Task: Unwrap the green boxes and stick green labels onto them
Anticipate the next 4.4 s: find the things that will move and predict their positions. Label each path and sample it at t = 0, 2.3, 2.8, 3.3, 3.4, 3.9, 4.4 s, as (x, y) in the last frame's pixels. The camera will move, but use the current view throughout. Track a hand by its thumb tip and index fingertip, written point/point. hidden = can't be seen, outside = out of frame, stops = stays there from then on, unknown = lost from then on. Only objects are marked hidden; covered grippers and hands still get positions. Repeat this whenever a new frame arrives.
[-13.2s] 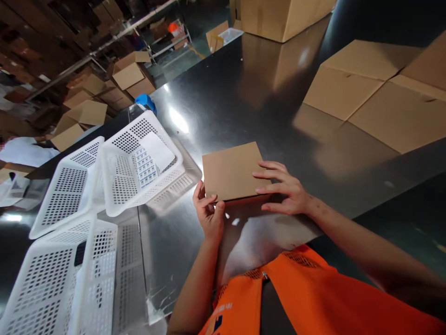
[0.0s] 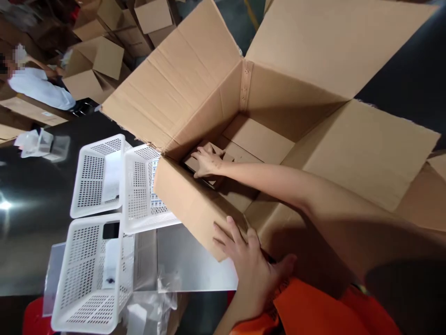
large open cardboard carton: (261, 158) (266, 188) (259, 187) (264, 186) (266, 183) (257, 170) (250, 168)
small brown cardboard box: (204, 165) (214, 182) stops
small brown cardboard box: hidden hidden hidden hidden (266, 174) (246, 197) (240, 197)
left hand: (284, 253)/(252, 230) (303, 256)/(268, 239) (316, 262)/(274, 233) (320, 265)/(277, 235) (322, 267)/(277, 235) (322, 261)/(279, 231) (318, 256)/(277, 232)

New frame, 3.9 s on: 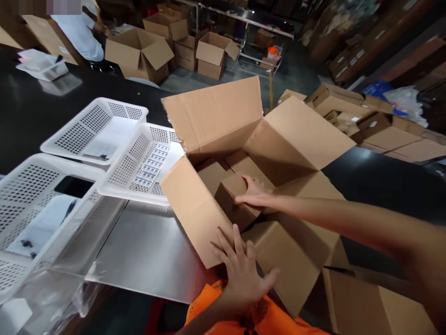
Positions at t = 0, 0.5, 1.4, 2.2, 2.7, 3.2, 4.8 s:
large open cardboard carton: (251, 186) (244, 184) (246, 178) (252, 191) (246, 192) (242, 185) (248, 191)
small brown cardboard box: (238, 200) (230, 202) (239, 210) stops
small brown cardboard box: hidden hidden hidden (370, 317) (351, 312) (377, 187) (242, 172)
left hand: (276, 268)/(250, 240) (272, 268)/(246, 243) (257, 253)/(232, 232) (260, 248)/(236, 230) (258, 248)/(236, 231) (266, 260)/(245, 239) (273, 284)/(247, 243)
right hand: (234, 201)/(243, 175) (224, 221)/(229, 186) unknown

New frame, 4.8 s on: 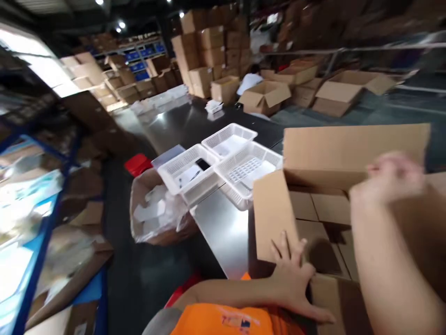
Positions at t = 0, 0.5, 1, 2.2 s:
large open cardboard carton: (334, 223) (376, 248) (340, 226) (345, 231)
left hand: outside/(314, 277) (329, 319)/(312, 263) (307, 292)/(293, 264) (312, 305)/(297, 271)
right hand: (332, 147)/(319, 130) (269, 226)/(266, 211) unknown

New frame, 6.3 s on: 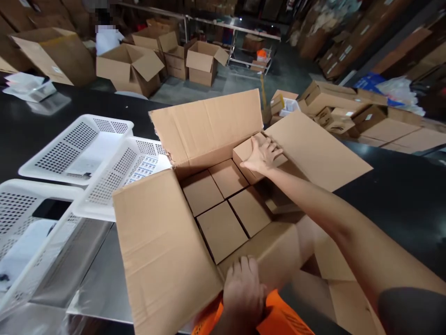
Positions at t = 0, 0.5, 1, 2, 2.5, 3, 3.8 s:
large open cardboard carton: (233, 205) (231, 202) (227, 201) (242, 213) (233, 210) (223, 208) (225, 199)
small brown cardboard box: (258, 158) (253, 165) (246, 163) stops
small brown cardboard box: hidden hidden hidden (332, 289) outside (350, 280) (276, 187)
left hand: (263, 284)/(252, 264) (260, 282)/(250, 263) (250, 277)/(241, 260) (259, 276)/(243, 261) (262, 279)/(247, 260) (263, 282)/(250, 264) (264, 281)/(251, 254)
right hand: (240, 164)/(253, 138) (240, 168)/(252, 147) (232, 164)/(243, 150) (306, 277)/(332, 260) outside unknown

